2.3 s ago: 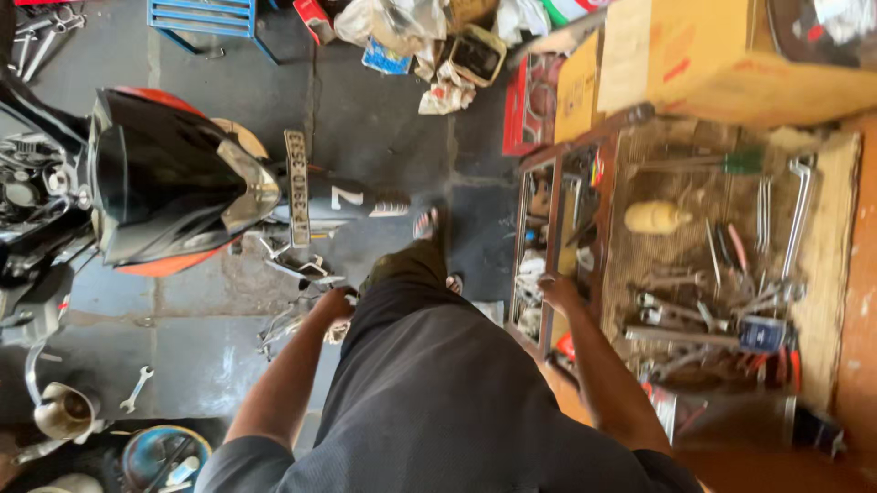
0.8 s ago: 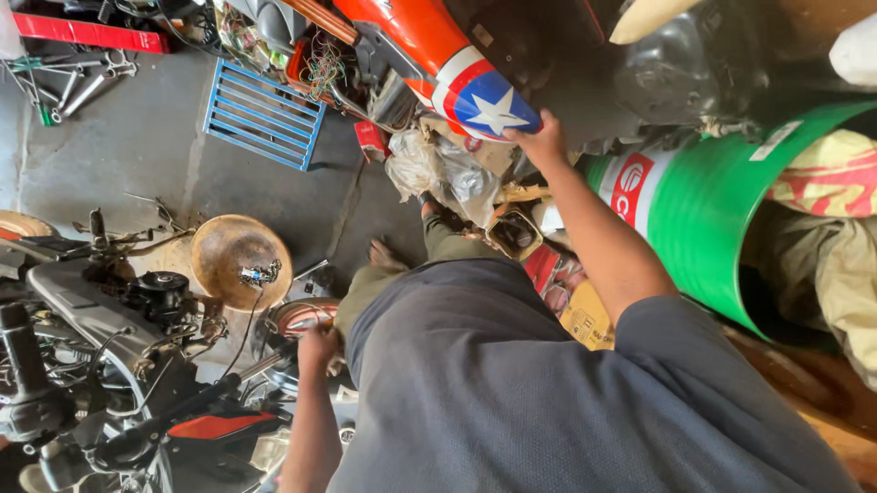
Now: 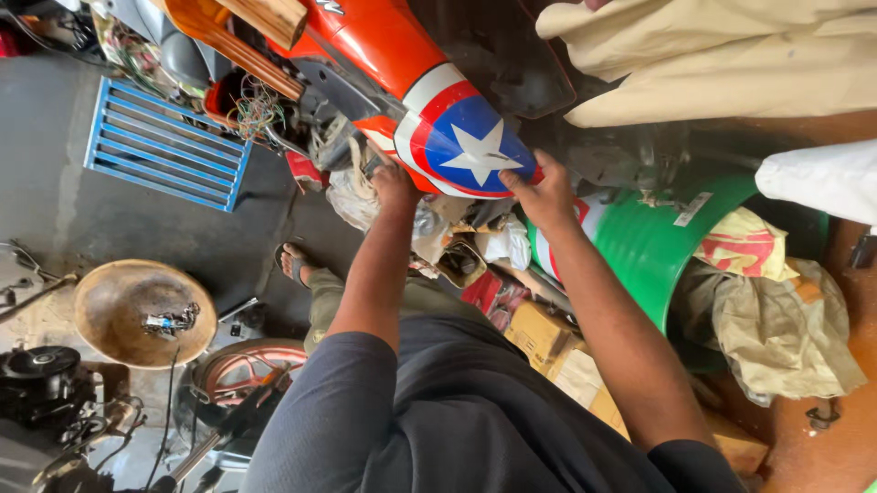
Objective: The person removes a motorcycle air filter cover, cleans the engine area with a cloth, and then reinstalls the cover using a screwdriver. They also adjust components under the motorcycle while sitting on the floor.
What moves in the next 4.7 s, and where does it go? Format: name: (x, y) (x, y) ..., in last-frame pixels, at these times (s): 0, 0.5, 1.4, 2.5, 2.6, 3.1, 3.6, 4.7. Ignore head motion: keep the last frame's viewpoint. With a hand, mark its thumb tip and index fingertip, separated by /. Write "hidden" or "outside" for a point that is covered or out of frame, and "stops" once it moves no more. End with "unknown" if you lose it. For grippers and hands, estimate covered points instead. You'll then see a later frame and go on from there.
black plastic air filter box: (343, 140) (382, 195) (207, 362) (166, 396) (173, 398) outside outside outside
orange fuel tank cover with star decal: (384, 62) (439, 104) (425, 127) (327, 266) stops
beige cloth rag: hidden (335, 252) (265, 430) hidden hidden outside outside outside
left hand: (447, 189)/(396, 136) (409, 247)/(342, 189) (231, 369)/(196, 402) (259, 426)/(139, 423) (264, 427)/(144, 427) outside outside outside
right hand: (495, 165)/(509, 155) (505, 173)/(513, 161) (487, 218)/(524, 187) (142, 318)/(136, 317) (153, 323)/(142, 316) (155, 464)/outside outside outside

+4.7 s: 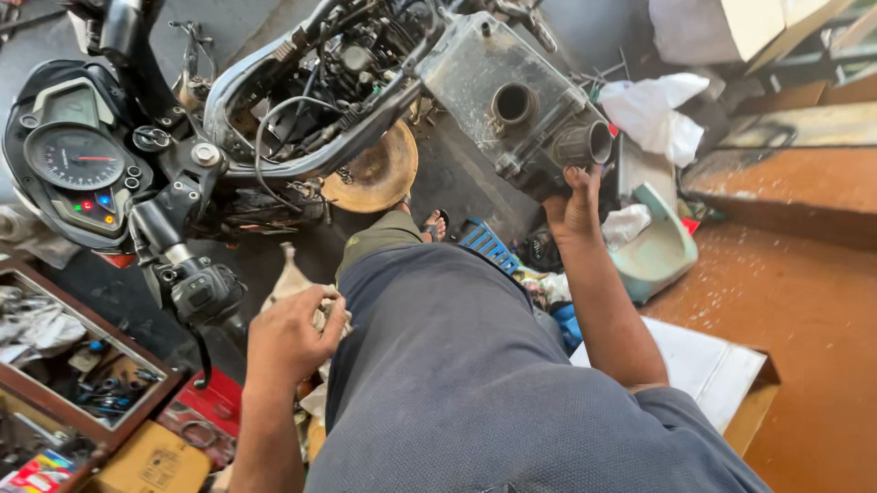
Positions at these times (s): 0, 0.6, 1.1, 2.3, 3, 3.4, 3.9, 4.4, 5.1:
black plastic air filter box: (510, 103) (390, 7) (365, 14) (359, 13) (352, 15) (344, 6) outside outside outside
beige cloth rag: (295, 290) (264, 219) (370, 187) (361, 115) (376, 121) (372, 116) (376, 115) (369, 113) (356, 106)
left hand: (341, 302)/(330, 300) (304, 217)/(293, 220) (397, 158)/(391, 164) (392, 88)/(392, 74) (413, 79)/(407, 78) (404, 89)/(406, 81) (404, 79)/(403, 67) (406, 51)/(394, 71) (394, 69)/(389, 71)
right hand: (571, 173)/(589, 132) (416, 31)/outside (361, 34)/outside (425, 16)/outside (418, 26)/outside (418, 22)/outside outside outside (601, 2)/outside

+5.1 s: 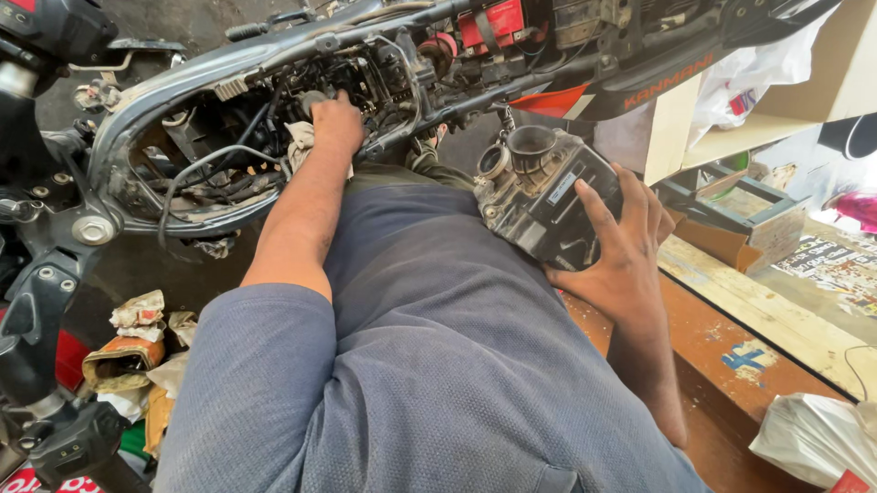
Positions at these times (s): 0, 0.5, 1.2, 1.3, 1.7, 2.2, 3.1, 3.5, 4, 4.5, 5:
black plastic air filter box: (548, 199) (539, 197) (539, 203) (537, 204) (525, 198) (516, 161) (497, 124) (499, 120) (496, 122) (496, 121) (466, 145)
beige cloth rag: (302, 141) (304, 141) (299, 139) (296, 143) (300, 140) (319, 175) (311, 113) (335, 155) stops
left hand: (356, 121)/(350, 117) (359, 121)/(356, 115) (370, 120)/(362, 111) (358, 125)/(359, 117) (362, 116)/(359, 114) (342, 148)/(333, 142) (357, 71)/(353, 57) (339, 74)/(331, 72) (317, 81)/(300, 89) (305, 84)/(288, 93) (286, 114)/(289, 117)
right hand: (549, 276)/(575, 185) (544, 278)/(560, 185) (547, 280)/(562, 193) (545, 277)/(560, 192) (539, 276)/(550, 192) (514, 249)/(566, 158) (485, 200)/(540, 131) (499, 198)/(567, 121) (498, 196)/(568, 118) (492, 197)/(563, 119) (468, 219)/(491, 157)

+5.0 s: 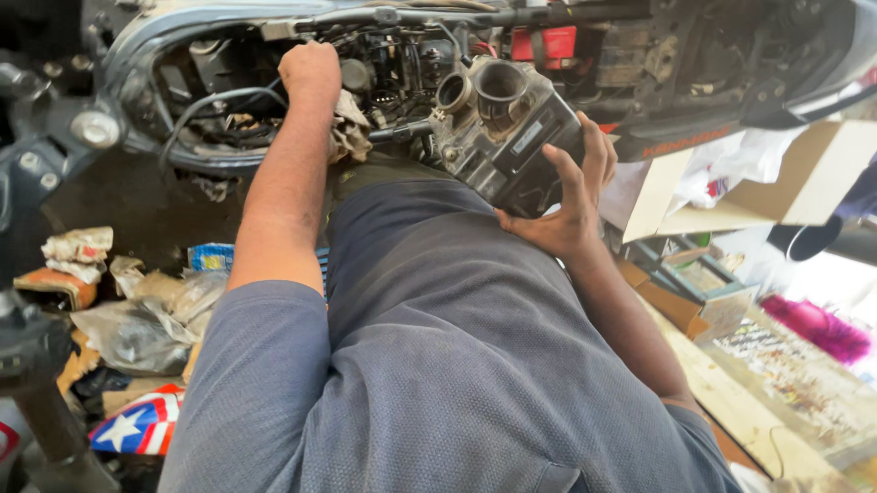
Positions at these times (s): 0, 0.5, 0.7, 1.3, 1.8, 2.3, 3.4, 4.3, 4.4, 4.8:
black plastic air filter box: (507, 134) (500, 56) (459, 40) (399, 72) (417, 72) (415, 66) (402, 73) (356, 85) (348, 89) (349, 89)
beige cloth rag: (349, 129) (339, 207) (319, 233) (227, 261) (92, 285) (123, 301) (87, 321) (405, 164) stops
left hand: (320, 63)/(322, 68) (350, 207)/(323, 201) (327, 233)/(310, 239) (188, 330)/(163, 362) (39, 362)/(63, 377) (22, 369)/(32, 396) (98, 333)/(19, 382) (404, 116)/(307, 87) (395, 121)/(300, 84) (388, 120)/(294, 80)
right hand: (498, 206)/(548, 142) (525, 146)/(533, 40) (496, 102)/outside (435, 129)/(371, 70) (450, 119)/(395, 61) (449, 131)/(396, 66) (509, 67)/(503, 53) (484, 151)/(476, 141) (484, 151)/(475, 141) (491, 152)/(480, 143)

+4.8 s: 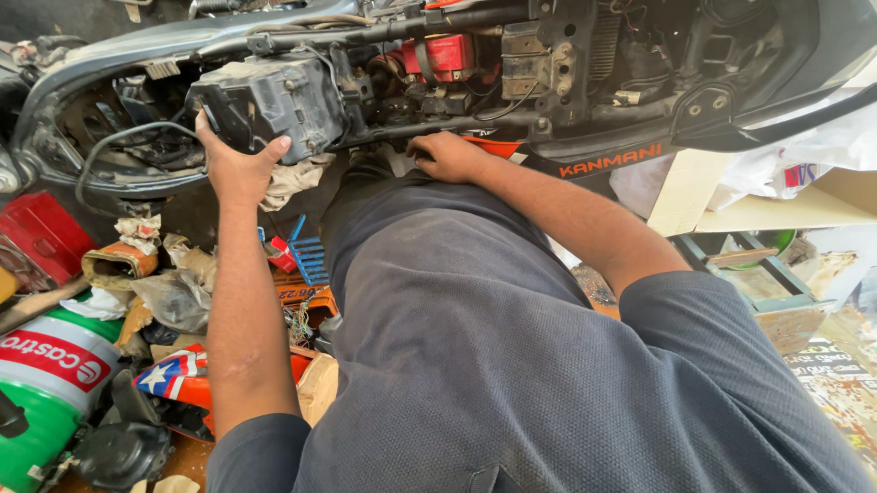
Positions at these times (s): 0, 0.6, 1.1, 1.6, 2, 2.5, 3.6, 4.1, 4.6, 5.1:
black plastic air filter box: (271, 107) (279, 109) (331, 79) (367, 62) (352, 71) (380, 25) (344, 64) (349, 61) (318, 76) (316, 44)
beige cloth rag: (293, 181) (293, 181) (293, 181) (293, 181) (293, 181) (293, 181) (293, 181) (293, 181) (336, 186) (320, 166)
left hand: (292, 141)/(200, 110) (305, 138)/(212, 110) (341, 144)/(271, 118) (348, 146)/(299, 108) (348, 139)/(296, 108) (351, 137)/(305, 102) (337, 136)/(297, 130) (337, 130)/(303, 119) (337, 161)/(327, 156) (316, 140)/(283, 140)
right hand: (417, 164)/(409, 153) (345, 168)/(298, 85) (344, 148)/(261, 99) (359, 143)/(281, 90) (215, 92)/(219, 53) (283, 43)/(304, 37) (236, 92)/(229, 74) (234, 86)/(237, 79) (222, 110)/(213, 96) (242, 92)/(236, 66)

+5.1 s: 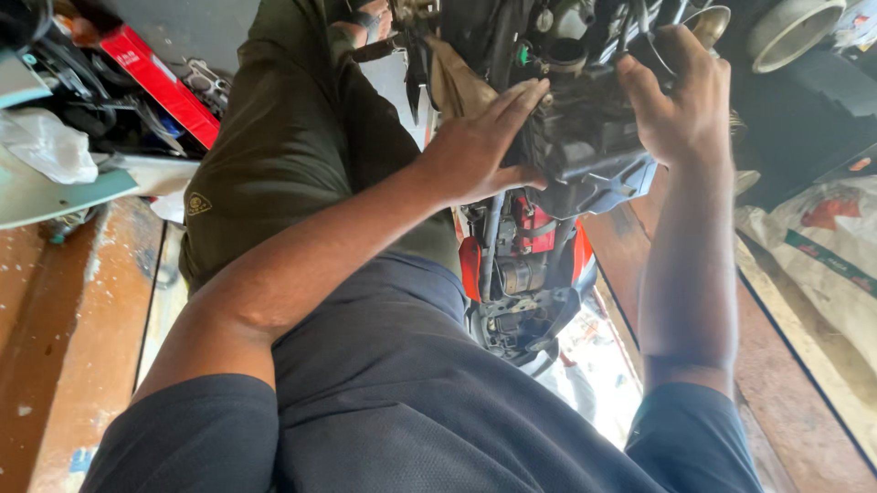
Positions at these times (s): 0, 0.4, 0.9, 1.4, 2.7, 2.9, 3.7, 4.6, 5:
black plastic air filter box: (596, 137) (598, 135) (590, 137) (590, 134) (577, 108) (580, 111) (572, 90) hidden hidden
beige cloth rag: (459, 85) (459, 85) (365, 110) (381, 136) (466, 19) outside (414, 121) hidden hidden
left hand: (543, 178)/(535, 81) (550, 162)/(544, 74) (383, 93)/(383, 83) (415, 140)/(401, 134) (526, 74)/(544, 75) (548, 18)/(544, 24) (518, 86)/(539, 72) unknown
right hand: (627, 64)/(648, 49) (634, 59)/(658, 59) (630, 63)/(647, 39) (654, 60)/(657, 35) (627, 80)/(665, 53) (628, 82)/(660, 62) (629, 45)/(642, 45) outside unknown

